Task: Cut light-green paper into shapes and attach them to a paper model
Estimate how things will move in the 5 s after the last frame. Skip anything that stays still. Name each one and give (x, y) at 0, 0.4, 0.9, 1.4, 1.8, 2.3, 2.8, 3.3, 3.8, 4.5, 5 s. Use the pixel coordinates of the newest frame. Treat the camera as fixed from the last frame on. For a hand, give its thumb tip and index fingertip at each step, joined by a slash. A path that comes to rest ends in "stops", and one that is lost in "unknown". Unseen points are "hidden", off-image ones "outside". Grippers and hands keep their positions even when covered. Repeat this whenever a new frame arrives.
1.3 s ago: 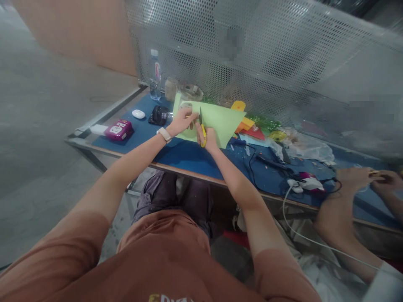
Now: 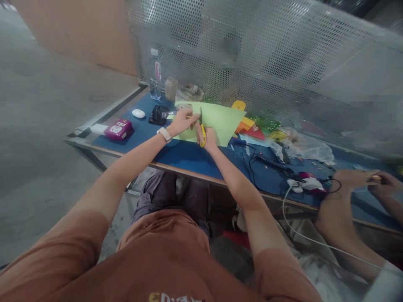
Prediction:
light-green paper sheet: (214, 122) (214, 122) (211, 121) (206, 123) (199, 129) stops
yellow-handled scissors: (203, 129) (203, 128) (203, 129) (208, 129) (212, 131) (213, 132) (213, 132) (210, 128) (208, 128) (211, 129) (212, 130)
left hand: (203, 115)/(194, 120) (204, 112)/(195, 119) (203, 107)/(194, 117) (203, 108)/(192, 119) (202, 115)/(191, 123) (202, 119)/(192, 125) (205, 120)/(194, 126) (208, 111)/(199, 120) (206, 108)/(197, 119) (206, 112)/(196, 120) (205, 114)/(195, 123)
right hand: (189, 121)/(199, 138) (191, 119)/(199, 137) (192, 121)/(200, 137) (195, 120)/(207, 135) (200, 130)/(216, 138) (200, 134)/(217, 137) (199, 134)/(218, 136) (195, 122)/(208, 133) (195, 122)/(209, 135) (197, 124)/(213, 134) (198, 127)/(217, 134)

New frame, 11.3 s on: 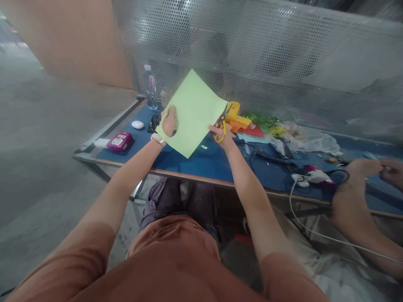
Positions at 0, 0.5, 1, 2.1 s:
light-green paper sheet: (192, 112) (219, 101) (202, 109) (186, 107)
yellow-handled scissors: (222, 126) (246, 121) (235, 101) (222, 118)
right hand: (205, 122)/(218, 127) (228, 110)/(237, 120) (221, 103)/(232, 105) (214, 111)/(213, 114)

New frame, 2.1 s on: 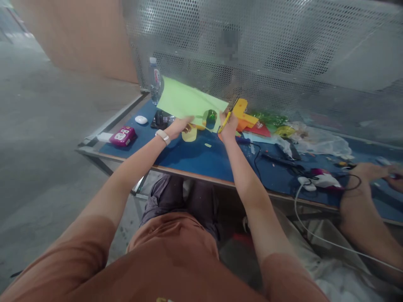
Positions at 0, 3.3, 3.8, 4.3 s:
light-green paper sheet: (191, 103) (186, 122) (187, 117) (188, 113)
yellow-handled scissors: (228, 116) (214, 125) stops
left hand: (194, 117)/(193, 122) (199, 125)/(196, 124) unknown
right hand: (219, 108)/(218, 111) (199, 120)/(209, 125) (197, 123)/(208, 127) (196, 123)/(207, 126)

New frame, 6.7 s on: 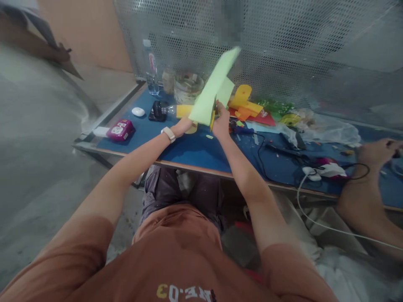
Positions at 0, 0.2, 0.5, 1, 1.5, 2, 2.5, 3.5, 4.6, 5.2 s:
light-green paper sheet: (214, 88) (211, 91) (204, 96) (205, 89) (205, 90) (185, 63) (177, 59) (179, 66) stops
yellow-handled scissors: (214, 113) (214, 113) (213, 113) (215, 110) (215, 111) (209, 117) (203, 120) (205, 118) stops
left hand: (203, 112)/(203, 115) (199, 107)/(201, 110) (191, 93)/(198, 103) (195, 102)/(197, 103) (197, 106)/(197, 110) (186, 88)/(188, 100) (185, 90)/(192, 110) (195, 92)/(196, 111) (197, 92)/(197, 110) (199, 93)/(196, 111)
right hand: (201, 110)/(205, 105) (201, 111)/(205, 105) (201, 110)/(205, 105) (207, 105)/(208, 104) (206, 105)/(208, 104) (192, 116)/(201, 121) (186, 118)/(197, 126) (191, 110)/(200, 122) stops

